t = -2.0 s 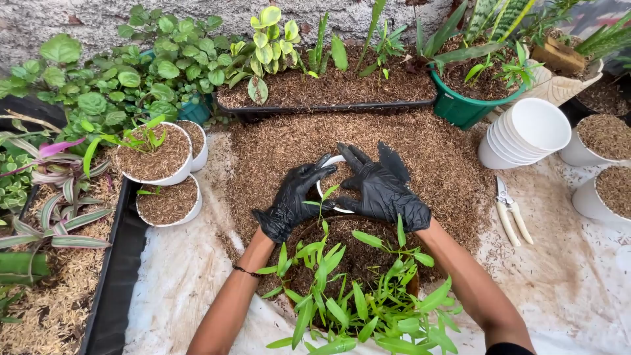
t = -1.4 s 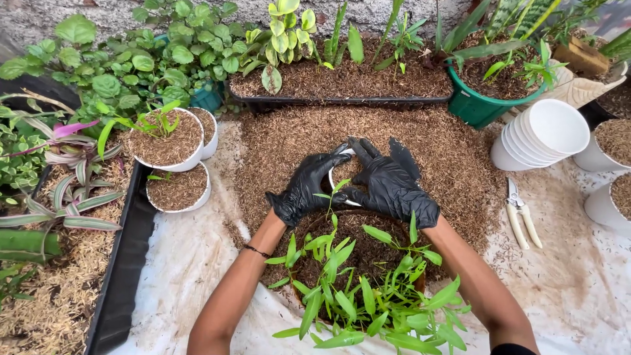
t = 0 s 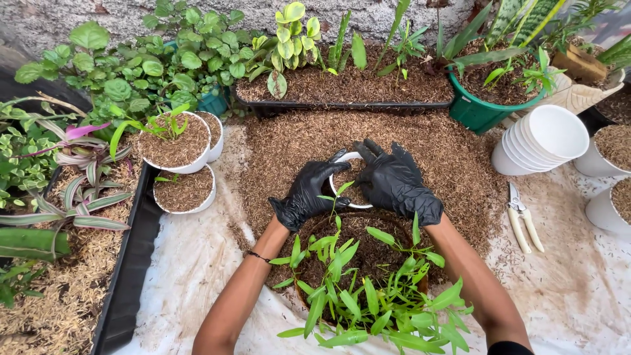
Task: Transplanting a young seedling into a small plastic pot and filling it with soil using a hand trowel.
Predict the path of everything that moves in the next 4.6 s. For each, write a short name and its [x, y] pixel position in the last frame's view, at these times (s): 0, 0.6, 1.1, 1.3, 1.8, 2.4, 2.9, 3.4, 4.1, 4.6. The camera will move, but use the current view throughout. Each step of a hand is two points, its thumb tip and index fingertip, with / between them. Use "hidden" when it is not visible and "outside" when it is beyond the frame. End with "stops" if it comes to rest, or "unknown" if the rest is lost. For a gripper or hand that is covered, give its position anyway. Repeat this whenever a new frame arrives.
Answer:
right hand: [352, 189]/[346, 181] [348, 191]/[358, 188] [351, 193]/[347, 173] [348, 192]/[340, 155] [345, 194]/[344, 161] [345, 189]/[343, 164] [348, 189]/[354, 186] [348, 193]/[352, 188] [346, 192]/[346, 179] [345, 195]/[350, 189]

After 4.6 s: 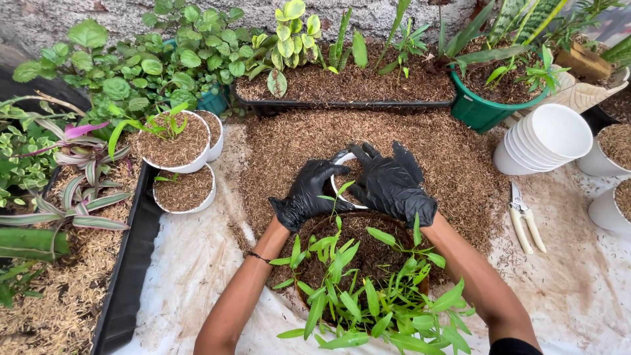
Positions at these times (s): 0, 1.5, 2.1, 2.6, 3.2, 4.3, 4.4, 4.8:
right hand: [345, 195]/[350, 189] [363, 184]/[346, 176] [353, 173]/[346, 141] [386, 170]/[373, 170] [351, 190]/[349, 179] [399, 157]/[396, 152] [403, 161]/[388, 151] [365, 182]/[345, 188]

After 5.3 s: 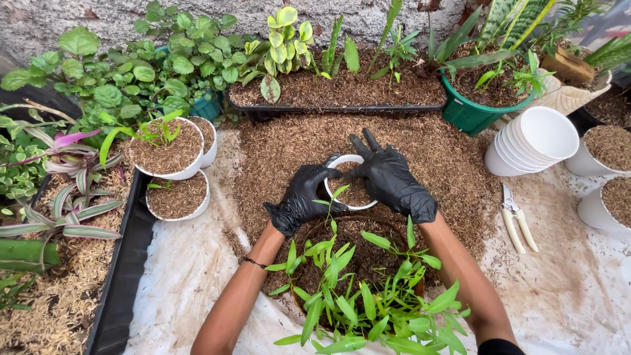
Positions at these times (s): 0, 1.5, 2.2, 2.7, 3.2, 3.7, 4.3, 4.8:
right hand: [367, 179]/[348, 181] [353, 191]/[337, 183] [352, 193]/[345, 155] [362, 194]/[346, 182] [346, 195]/[340, 153] [356, 192]/[349, 183] [357, 192]/[355, 192] [374, 187]/[381, 185]

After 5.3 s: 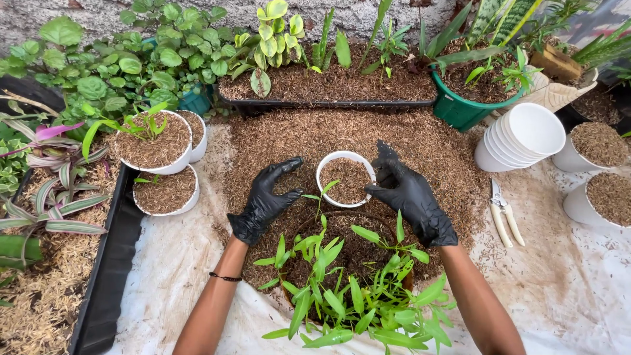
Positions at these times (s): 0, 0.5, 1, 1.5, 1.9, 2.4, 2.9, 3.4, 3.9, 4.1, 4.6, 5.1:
green seedling with root ball: hidden hidden hidden hidden hidden [340, 262] [350, 255] [372, 224] [368, 161] [360, 159] [355, 161] [355, 158]
left hand: [308, 189]/[300, 159] [331, 186]/[327, 158] [274, 172]/[278, 175] [285, 189]/[297, 202] [288, 191]/[298, 201] [288, 191]/[300, 200] [294, 197]/[307, 207] [296, 190]/[308, 195] [320, 158]/[319, 142] [329, 170]/[324, 151] [339, 177]/[337, 163] [336, 175]/[339, 165]
right hand: [366, 190]/[374, 166] [357, 167]/[356, 159] [387, 176]/[392, 183] [337, 249]/[324, 238] [333, 238]/[322, 233] [350, 245]/[339, 240] [322, 255]/[316, 253] [356, 228]/[346, 212] [372, 169]/[371, 145] [356, 167]/[356, 147] [348, 173]/[351, 156] [350, 173]/[353, 155]

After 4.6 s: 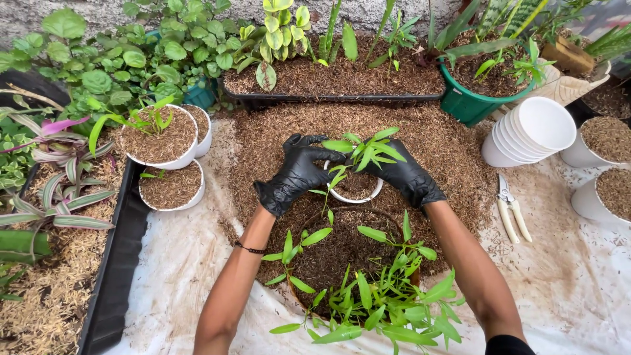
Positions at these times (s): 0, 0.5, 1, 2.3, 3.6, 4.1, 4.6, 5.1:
left hand: [345, 174]/[343, 160] [343, 172]/[345, 162] [347, 177]/[348, 162] [334, 156]/[321, 129] [339, 170]/[338, 159] [341, 174]/[339, 156] [338, 174]/[335, 160] [342, 177]/[339, 162]
right hand: [355, 170]/[358, 152] [357, 170]/[360, 151] [368, 178]/[378, 154] [368, 156]/[360, 149] [359, 174]/[365, 169] [355, 175]/[368, 160] [363, 175]/[370, 158] [361, 175]/[369, 163]

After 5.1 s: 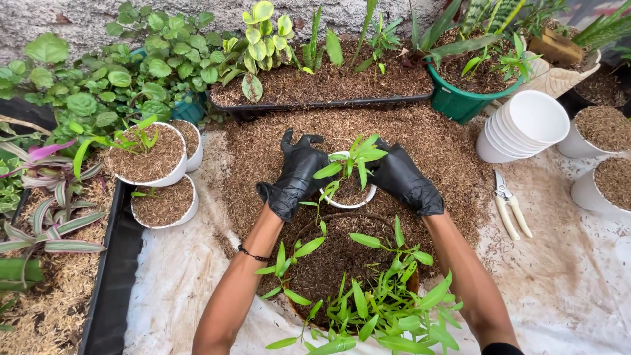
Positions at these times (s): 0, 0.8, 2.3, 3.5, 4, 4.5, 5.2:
black hand trowel: hidden hidden hidden hidden [397, 177] [382, 151] [416, 154]
left hand: [334, 185]/[330, 170] [327, 177]/[322, 163] [298, 181]/[308, 186] [338, 169]/[336, 157] [330, 172]/[329, 146] [326, 174]/[325, 149] [329, 173]/[329, 154]
right hand: [353, 182]/[360, 170] [361, 170]/[359, 161] [367, 178]/[369, 168] [364, 176]/[363, 162] [395, 189]/[407, 178] [403, 168]/[394, 156] [441, 154]/[445, 142]

